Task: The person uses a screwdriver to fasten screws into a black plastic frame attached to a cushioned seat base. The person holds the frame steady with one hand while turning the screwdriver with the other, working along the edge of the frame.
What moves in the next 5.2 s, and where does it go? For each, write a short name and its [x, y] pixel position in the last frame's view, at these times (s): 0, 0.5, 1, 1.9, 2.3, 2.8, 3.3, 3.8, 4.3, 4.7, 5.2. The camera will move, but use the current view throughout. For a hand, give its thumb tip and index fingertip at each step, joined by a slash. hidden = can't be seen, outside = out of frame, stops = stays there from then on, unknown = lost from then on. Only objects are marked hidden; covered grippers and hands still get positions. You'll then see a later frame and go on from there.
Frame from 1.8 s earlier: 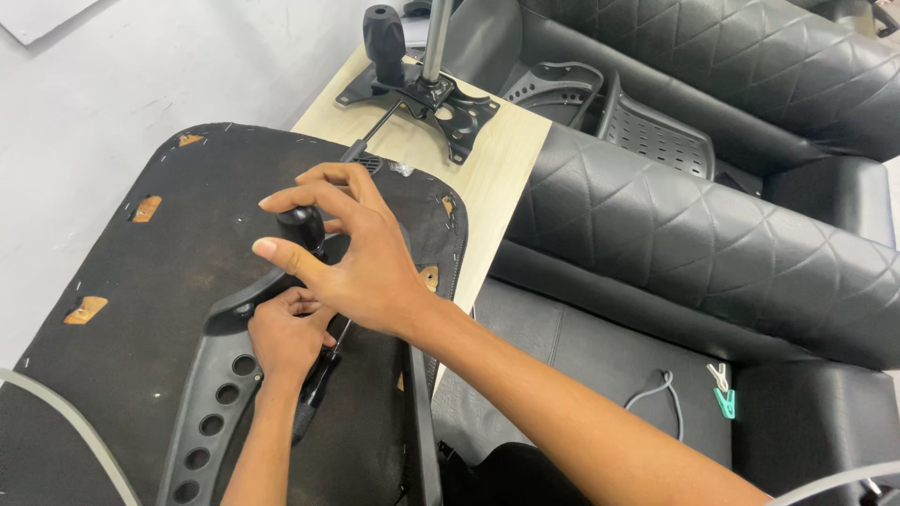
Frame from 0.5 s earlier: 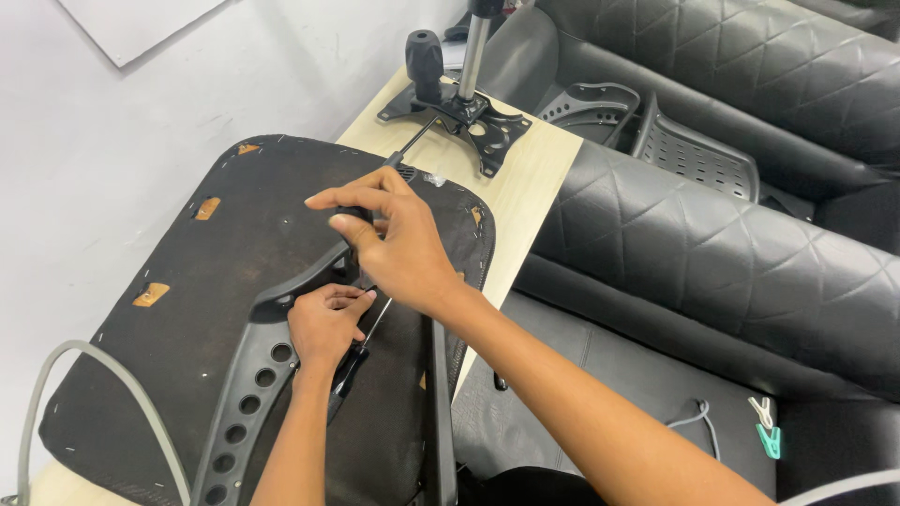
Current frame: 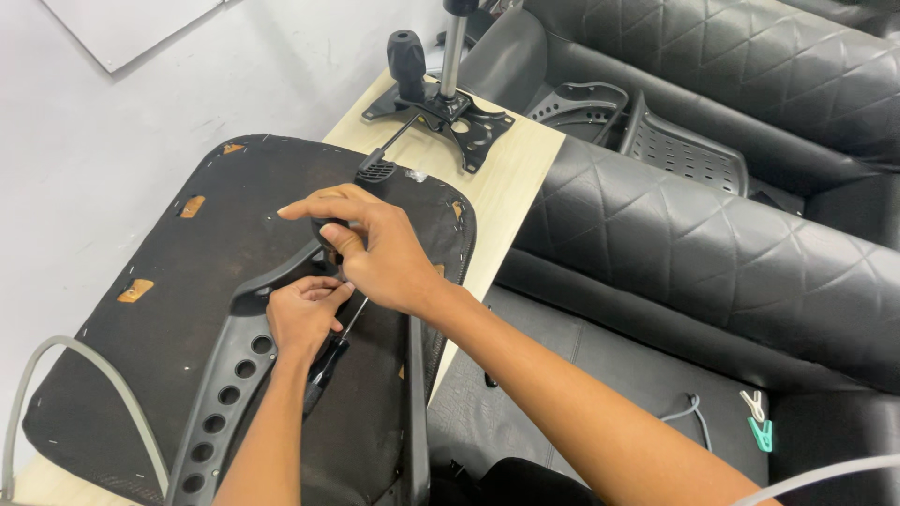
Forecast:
large black-handled screwdriver: [330, 243] [331, 250] [302, 240] [306, 235] [314, 227] [317, 236] [322, 225] [315, 231] stops
right hand: [330, 237]/[291, 216] [319, 238]/[280, 216] [313, 234]/[259, 202] [305, 228]/[279, 208] [300, 215]/[285, 185] [300, 216]/[280, 186] [310, 208]/[304, 179] [290, 209]/[296, 179] [287, 210]/[284, 190] [304, 207]/[292, 184] [317, 224]/[280, 207]

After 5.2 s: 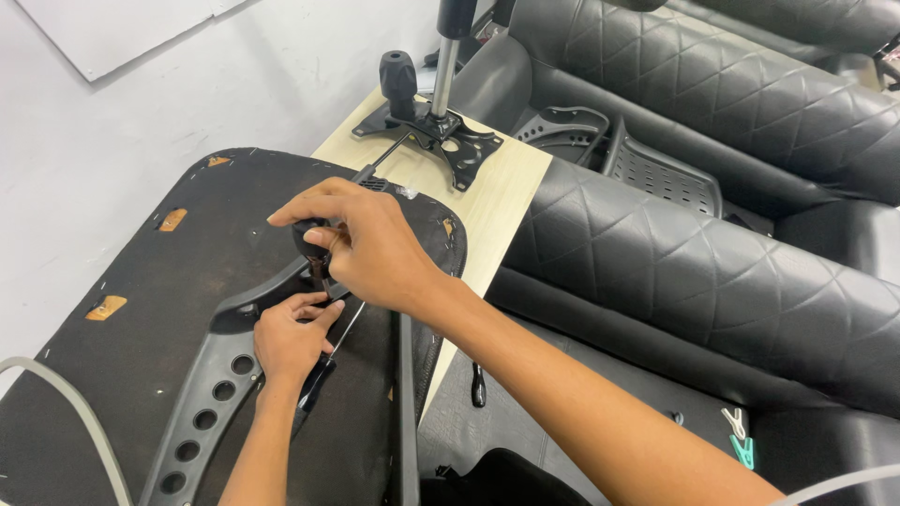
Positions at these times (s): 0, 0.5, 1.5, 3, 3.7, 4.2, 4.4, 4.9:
large black-handled screwdriver: [314, 250] [321, 239] [320, 212] [310, 208] [330, 202] [338, 209] [332, 212] [326, 217]
right hand: [316, 240]/[278, 222] [310, 236]/[292, 201] [304, 209]/[288, 180] [295, 201]/[278, 183] [322, 197]/[322, 159] [325, 208]/[334, 182] [322, 213]/[327, 184] [319, 222]/[321, 197]

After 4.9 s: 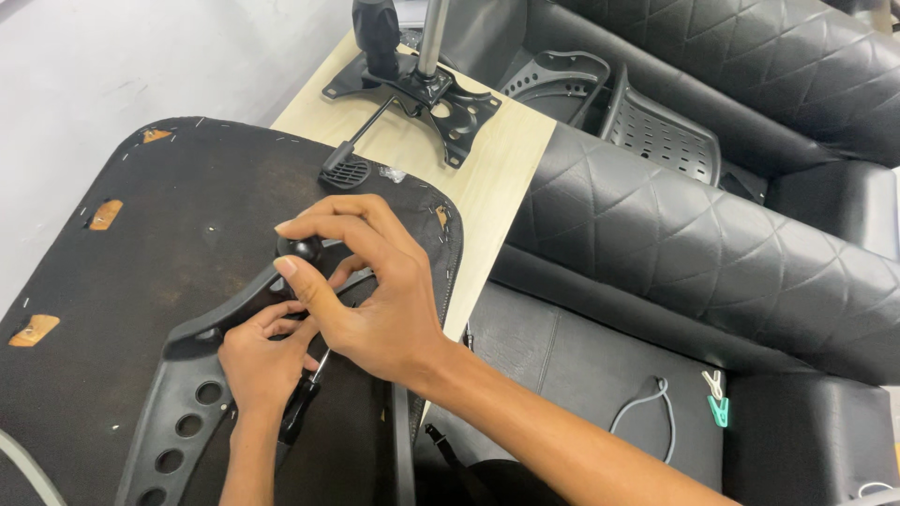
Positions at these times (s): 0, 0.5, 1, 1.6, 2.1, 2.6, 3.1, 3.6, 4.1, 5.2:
large black-handled screwdriver: [298, 259] [289, 264] [317, 261] [298, 269] [298, 258] [273, 267] [302, 262] [288, 258] [309, 280] [306, 258]
right hand: [288, 267]/[289, 231] [257, 262]/[261, 245] [319, 167]/[311, 235] [237, 175]/[293, 243] [235, 191]/[278, 250] [197, 184]/[234, 255] [284, 250]/[309, 237] [310, 248]/[273, 268] [310, 300]/[245, 270] [273, 241]/[285, 221]

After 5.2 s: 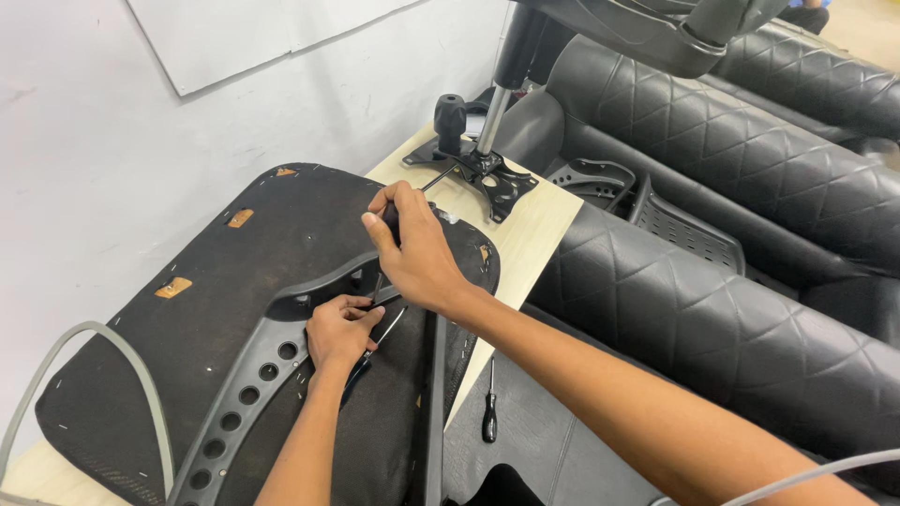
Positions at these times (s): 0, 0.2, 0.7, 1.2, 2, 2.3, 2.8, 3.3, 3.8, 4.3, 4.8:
large black-handled screwdriver: [388, 236] [394, 244] [475, 239] [567, 266] [483, 306] [474, 295] [491, 351] [493, 353] [511, 356] [517, 374] [516, 402]
left hand: [380, 313]/[369, 307] [381, 311]/[372, 305] [371, 337]/[359, 331] [415, 336]/[397, 326] [441, 297]/[434, 290] [441, 290]/[436, 284] [440, 283]/[438, 281] [435, 290]/[432, 288] [414, 312]/[412, 312] [396, 330]/[411, 320] [471, 366]/[431, 352]
right hand: [371, 221]/[380, 210] [378, 226]/[376, 217] [494, 207]/[495, 195] [549, 224]/[545, 217] [456, 301]/[459, 296] [452, 290]/[457, 289] [445, 283]/[445, 292] [441, 291]/[443, 298] [467, 289]/[467, 295] [480, 311]/[479, 317] [476, 335]/[476, 340]

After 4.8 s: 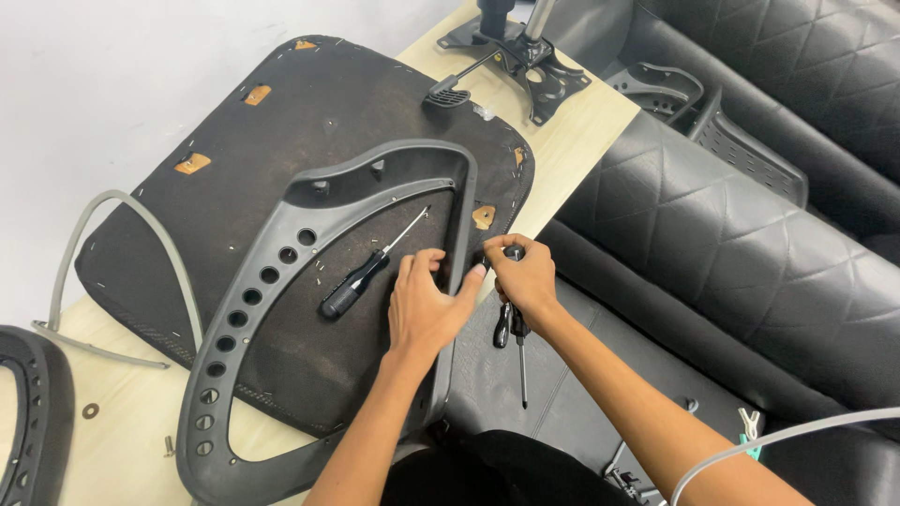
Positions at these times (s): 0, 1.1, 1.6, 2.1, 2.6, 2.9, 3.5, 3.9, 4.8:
large black-handled screwdriver: [519, 318] [492, 258] [523, 256] [521, 254] [523, 224] [518, 134] [512, 114] [503, 130] [497, 132]
left hand: [477, 275]/[438, 257] [448, 191]/[446, 194] [444, 194]/[443, 192] [445, 191]/[445, 190] [444, 195]/[442, 197] [441, 198]/[444, 190] [438, 206]/[445, 186] stops
right hand: [488, 247]/[487, 253] [455, 216]/[464, 209] [506, 208]/[508, 205] [503, 207]/[501, 204] [504, 168]/[504, 170] [516, 62]/[521, 82] [532, 40]/[536, 64] [520, 72]/[523, 92] [500, 83]/[509, 98]

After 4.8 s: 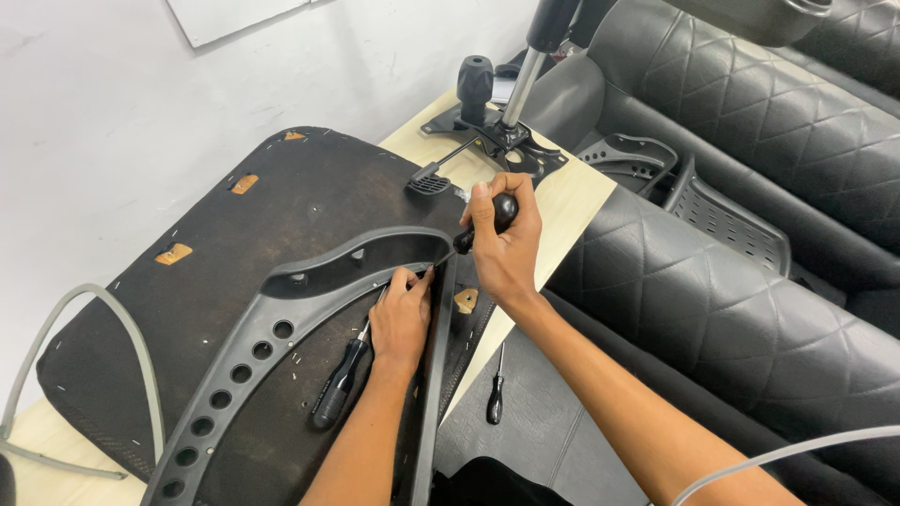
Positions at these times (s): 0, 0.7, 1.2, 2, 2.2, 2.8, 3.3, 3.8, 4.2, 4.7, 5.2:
large black-handled screwdriver: [475, 232] [477, 231] [460, 214] [460, 218] [482, 213] [472, 229] [476, 223] [497, 233] [498, 232] [472, 218] [479, 220]
left hand: [425, 291]/[433, 269] [424, 292]/[433, 270] [430, 275]/[424, 271] [433, 270]/[429, 265] [436, 271]/[429, 267] [431, 285]/[420, 265] [480, 308]/[432, 268] [469, 302]/[431, 275] [472, 303]/[435, 277] [429, 296]/[426, 261] [420, 308]/[437, 268]
right hand: [475, 188]/[485, 199] [476, 186]/[485, 198] [448, 175]/[462, 172] [438, 185]/[451, 170] [471, 193]/[459, 147] [473, 214]/[479, 171] [480, 210]/[490, 178] [505, 202]/[530, 189] [511, 215]/[516, 193] [488, 205]/[470, 169] [501, 193]/[476, 181]

